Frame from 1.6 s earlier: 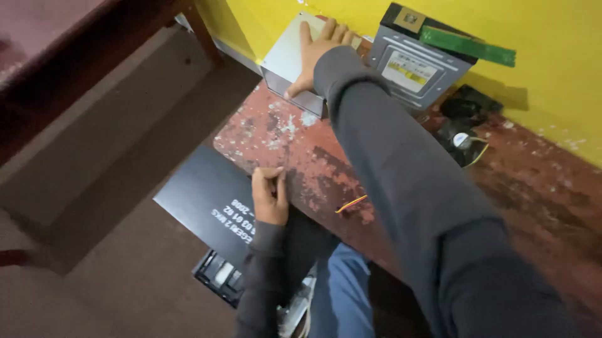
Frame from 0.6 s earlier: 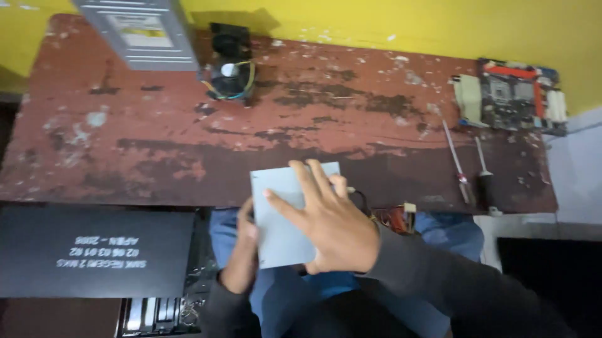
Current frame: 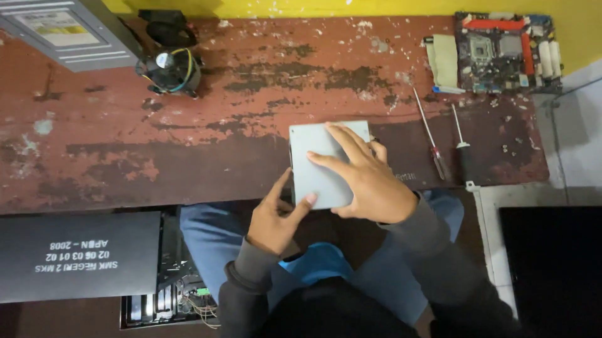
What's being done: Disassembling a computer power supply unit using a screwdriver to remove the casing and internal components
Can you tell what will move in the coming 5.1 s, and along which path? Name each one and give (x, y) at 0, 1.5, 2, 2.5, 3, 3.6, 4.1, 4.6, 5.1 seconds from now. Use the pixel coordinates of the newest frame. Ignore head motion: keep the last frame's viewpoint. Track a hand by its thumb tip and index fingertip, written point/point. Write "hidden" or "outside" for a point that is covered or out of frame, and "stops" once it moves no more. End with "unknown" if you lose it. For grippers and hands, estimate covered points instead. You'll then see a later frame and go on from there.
grey metal power supply unit with cables: (329, 165) (325, 149) stops
screwdriver with clear and red handle: (433, 146) (407, 182) (380, 173) (387, 168) (323, 156) (311, 151) (311, 129) (340, 159) (324, 125)
left hand: (311, 198)/(289, 170) (312, 194)/(308, 175) (309, 194)/(305, 175) (310, 194)/(306, 176) (316, 195)/(311, 177) stops
right hand: (337, 215)/(310, 156) (438, 184)/(433, 167) (401, 165)/(412, 151) (414, 158)/(423, 149) (308, 146)/(317, 139) (345, 142)/(318, 104) (347, 95)/(299, 106) (366, 134)/(356, 133) (354, 89)/(324, 112)

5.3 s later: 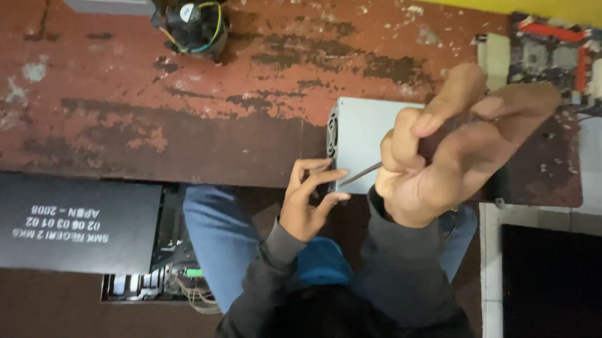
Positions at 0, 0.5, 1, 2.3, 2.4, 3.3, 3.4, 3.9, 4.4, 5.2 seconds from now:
screwdriver with clear and red handle: (419, 148) (409, 144) (407, 128) (399, 132) (401, 133) (393, 132) (388, 138) (387, 137) (380, 136) (383, 140)
right hand: (468, 144)/(477, 113) (495, 137)/(434, 113) (479, 80)/(439, 79) (474, 96)/(474, 61) (477, 88)/(460, 80) (461, 95)/(434, 65) (476, 131)/(435, 86) (450, 101)/(408, 91) (433, 107)/(401, 89) (455, 120)/(426, 89)

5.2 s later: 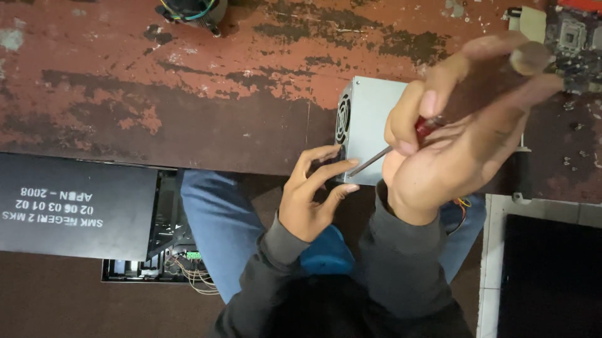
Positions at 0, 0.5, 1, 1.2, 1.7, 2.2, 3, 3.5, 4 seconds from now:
screwdriver with clear and red handle: (423, 128) (433, 122) (424, 133) (419, 140) (425, 123) (439, 113) (447, 125) (558, 183) (476, 194)
left hand: (354, 185)/(355, 163) (351, 186)/(352, 168) (355, 184)/(351, 168) (355, 184)/(353, 171) (355, 183)/(351, 167) (356, 180)/(353, 168) (350, 178)/(352, 169) (351, 185)/(351, 170) (339, 169)/(339, 174)
right hand: (528, 105)/(490, 62) (516, 86)/(515, 61) (457, 111)/(524, 72) (464, 126)/(519, 90) (453, 114)/(506, 64) (510, 106)/(445, 57) (490, 108)/(482, 73) outside/(541, 181) (534, 178)/(501, 161)

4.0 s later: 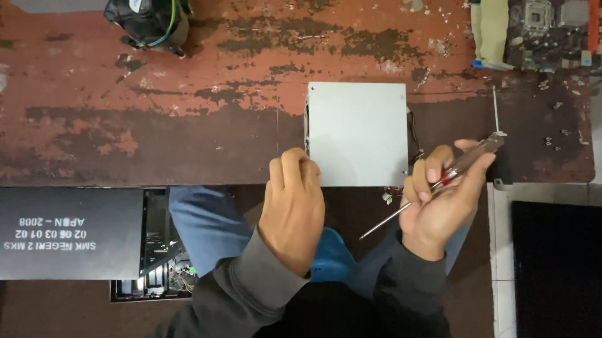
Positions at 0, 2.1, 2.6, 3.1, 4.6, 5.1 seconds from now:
grey metal power supply unit with cables: (357, 134) (355, 142) (364, 141) (366, 142) (365, 142) (370, 144)
screwdriver with clear and red handle: (438, 183) hidden hidden (523, 75) (496, 27) (440, 79)
small metal screw: (403, 97) (403, 97) (403, 97) (403, 97) (412, 82) (412, 93)
left hand: (307, 171)/(308, 176) (315, 103)/(308, 86) (336, 95)/(338, 85) (338, 94)/(340, 85) (334, 96)/(337, 84) (334, 97)/(338, 83)
right hand: (489, 161)/(459, 148) outside unknown

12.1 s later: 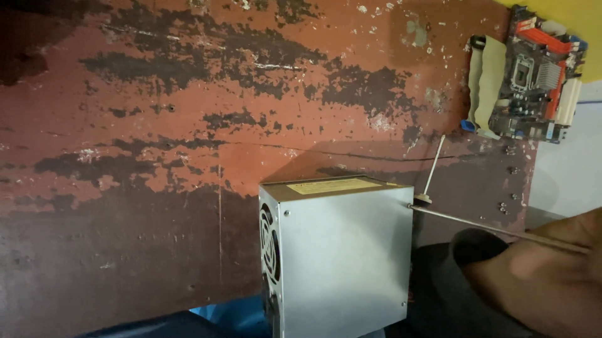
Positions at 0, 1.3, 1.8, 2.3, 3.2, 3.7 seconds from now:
screwdriver with clear and red handle: hidden (544, 240) (588, 262) outside outside outside
small metal screw: hidden (410, 207) (417, 217) (440, 301) outside hidden

